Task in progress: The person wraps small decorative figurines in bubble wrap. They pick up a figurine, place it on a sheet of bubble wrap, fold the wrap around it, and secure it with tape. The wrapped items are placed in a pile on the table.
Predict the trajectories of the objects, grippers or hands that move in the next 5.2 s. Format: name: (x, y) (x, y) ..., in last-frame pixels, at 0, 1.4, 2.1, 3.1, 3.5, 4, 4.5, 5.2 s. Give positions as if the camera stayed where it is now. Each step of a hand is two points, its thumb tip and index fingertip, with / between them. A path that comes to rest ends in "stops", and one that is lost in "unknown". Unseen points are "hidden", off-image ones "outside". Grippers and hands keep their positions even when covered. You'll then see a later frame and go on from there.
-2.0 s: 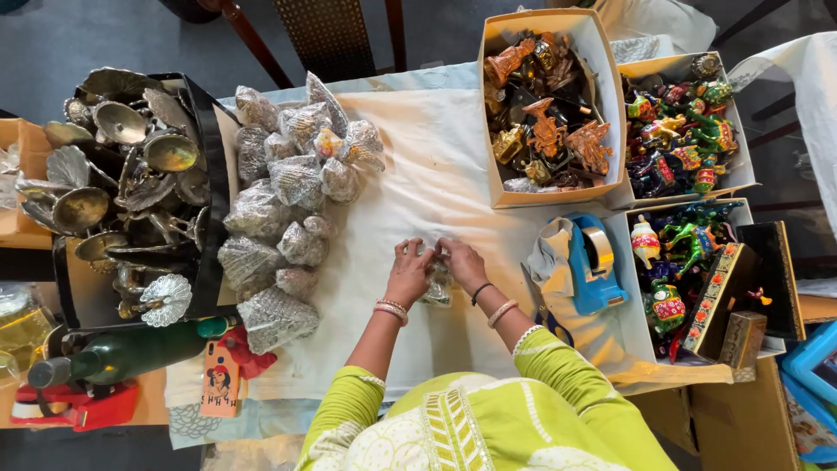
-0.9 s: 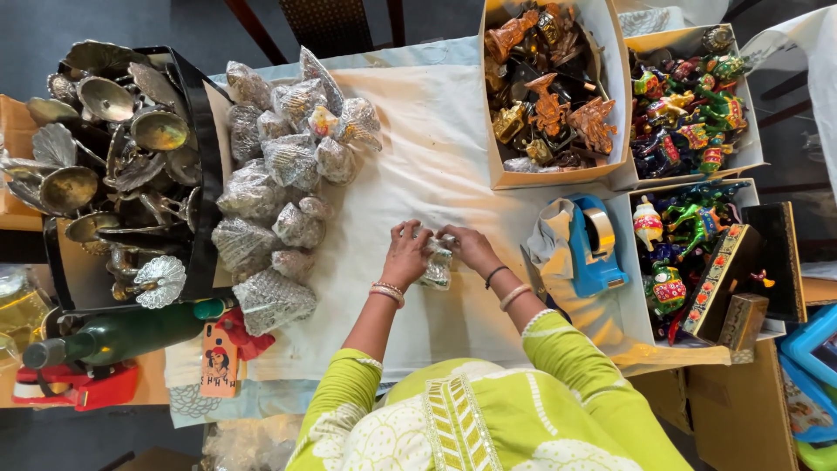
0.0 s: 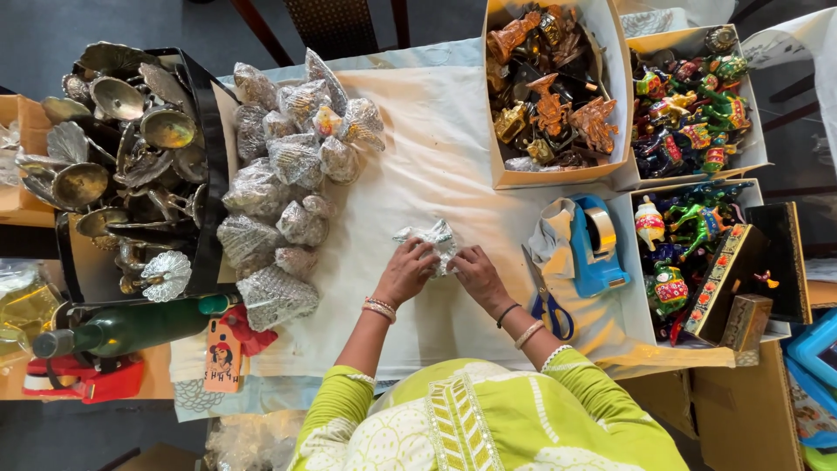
right hand: (457, 272)/(450, 267) (452, 272)/(448, 264) (461, 266)/(456, 250) (461, 263)/(450, 247) (452, 263)/(449, 256) (458, 263)/(454, 256) (459, 259)/(453, 245) (463, 262)/(451, 249)

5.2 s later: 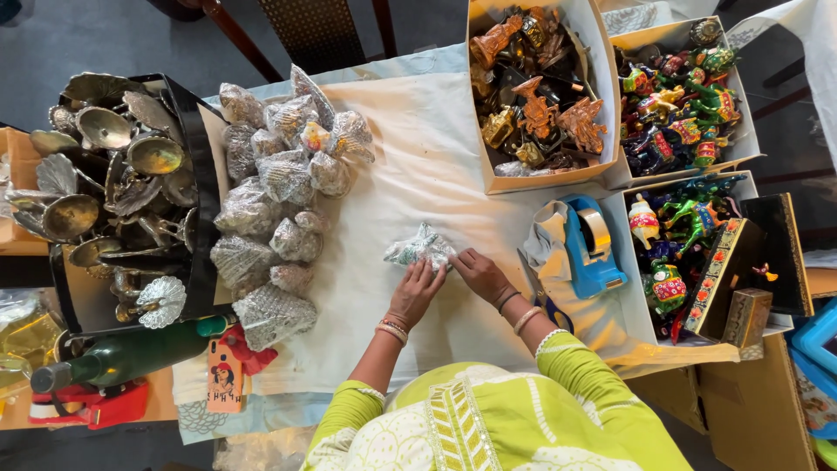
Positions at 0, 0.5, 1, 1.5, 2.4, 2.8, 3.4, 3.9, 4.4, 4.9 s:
strip of clear tape: hidden hidden hidden hidden (615, 253) (627, 272) (619, 280) (536, 265) (458, 252) (456, 252)
left hand: (430, 282)/(443, 263) (430, 278)/(448, 256) (430, 279)/(449, 255) stops
right hand: (461, 269)/(449, 256) (457, 257)/(457, 252) (454, 250)/(451, 244) (481, 250)/(478, 244) (618, 262)/(624, 262) (626, 277)/(637, 270) (622, 275)/(622, 277) (516, 286)/(518, 285) (456, 252)/(459, 247) (460, 253)/(460, 247)

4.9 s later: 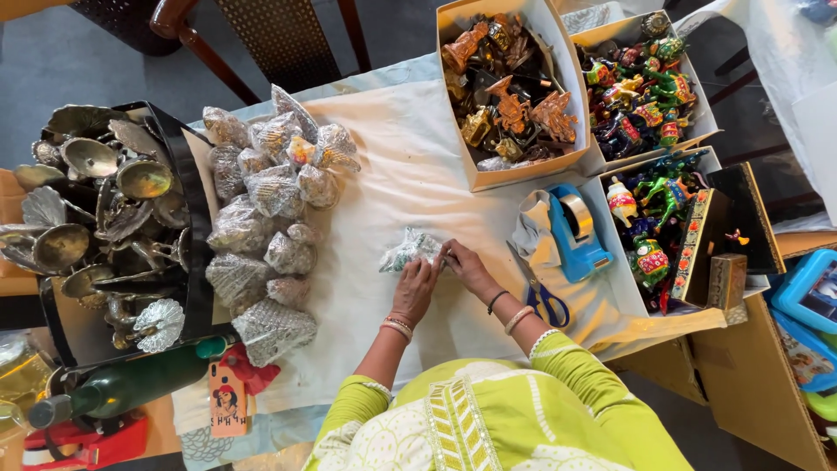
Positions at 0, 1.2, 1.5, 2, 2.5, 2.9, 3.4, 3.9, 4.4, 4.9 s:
bubble-wrapped green animal figurine: (413, 250) (414, 251) (419, 251) (422, 250) (416, 253) (402, 269) (377, 268) (361, 243) (382, 262) (394, 277)
left hand: (424, 279)/(437, 253) (410, 288)/(415, 274) (406, 277)/(406, 261) (416, 271)/(401, 246) (424, 279)/(414, 266) (404, 280)/(395, 274) (378, 282)/(368, 266) (362, 254)/(355, 245) (368, 275)/(382, 252) (378, 281)/(396, 261)
right hand: (446, 256)/(445, 250) (444, 260)/(441, 249) (450, 266)/(443, 247) (458, 270)/(459, 256) (435, 257)/(440, 243) (425, 309)/(415, 301) (458, 264)/(457, 242) (461, 263)/(456, 244) (460, 262)/(455, 244) (414, 273)/(409, 266)

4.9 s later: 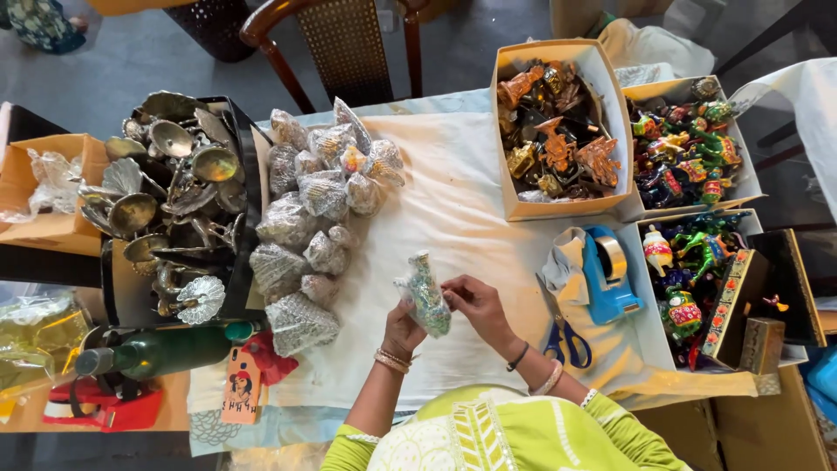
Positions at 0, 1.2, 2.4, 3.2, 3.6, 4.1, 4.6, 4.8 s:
bubble-wrapped green animal figurine: (426, 297) (434, 312) (429, 293) (444, 311) (435, 308) (385, 233) (382, 196) (379, 201)
left hand: (410, 299)/(428, 283) (425, 319)/(431, 291) (427, 303)/(426, 282) (425, 308)/(425, 279) (414, 308)/(414, 295) (373, 243)/(369, 237) (373, 207)/(366, 197) (377, 219)/(357, 203)
right hand: (448, 295)/(444, 288) (456, 302)/(454, 294) (440, 345)/(428, 339) (458, 316)/(457, 280) (473, 281)/(471, 264) (486, 292)/(484, 267) stops

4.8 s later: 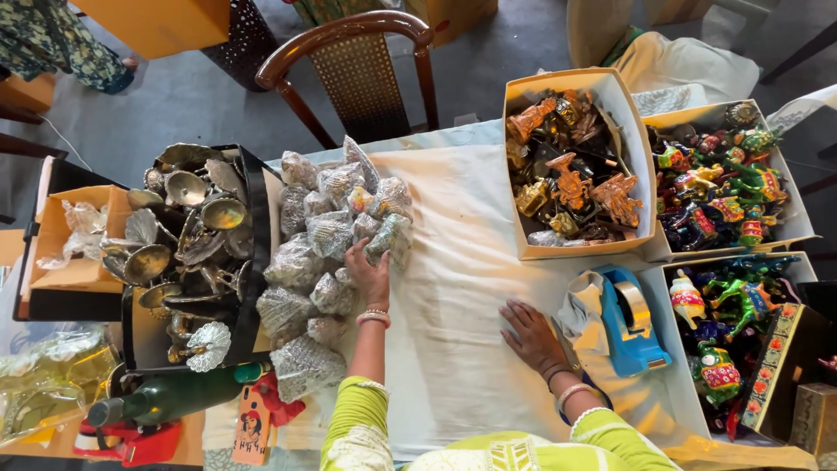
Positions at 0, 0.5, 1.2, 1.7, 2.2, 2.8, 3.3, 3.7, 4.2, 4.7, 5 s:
bubble-wrapped green animal figurine: (388, 237) (385, 242) (278, 224) (284, 224) (283, 230) (283, 230) (284, 232) (285, 233) (284, 236) stops
left hand: (388, 254)/(367, 240) (372, 256)/(366, 245) (272, 236)/(258, 233) (272, 235)/(259, 232) (281, 244)/(254, 237) (365, 308)/(365, 300) (281, 247)/(273, 253) (277, 243)/(282, 248) (275, 250)/(276, 254) stops

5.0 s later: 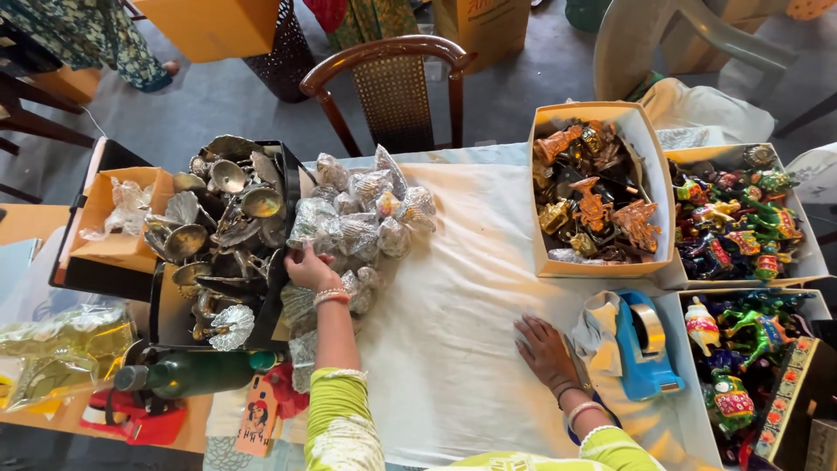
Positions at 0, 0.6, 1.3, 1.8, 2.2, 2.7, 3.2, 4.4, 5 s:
bubble-wrapped green animal figurine: (315, 224) (349, 224) stops
loose sheet of bubble wrap: hidden hidden hidden hidden hidden (244, 431) (244, 431) outside outside
left hand: (304, 241)/(299, 244) (442, 357)/(433, 337) (455, 371)/(444, 344) (451, 372)/(440, 344) (454, 365)/(448, 342) (425, 439)/(422, 406) (325, 470)/(306, 458) outside outside
right hand: (519, 341)/(516, 322) (529, 341)/(526, 322) (530, 341)/(528, 324) (527, 339)/(526, 322) (531, 345)/(530, 329) (539, 330)/(540, 313) (531, 332)/(530, 311) (536, 323)/(534, 299) (533, 326)/(531, 302)

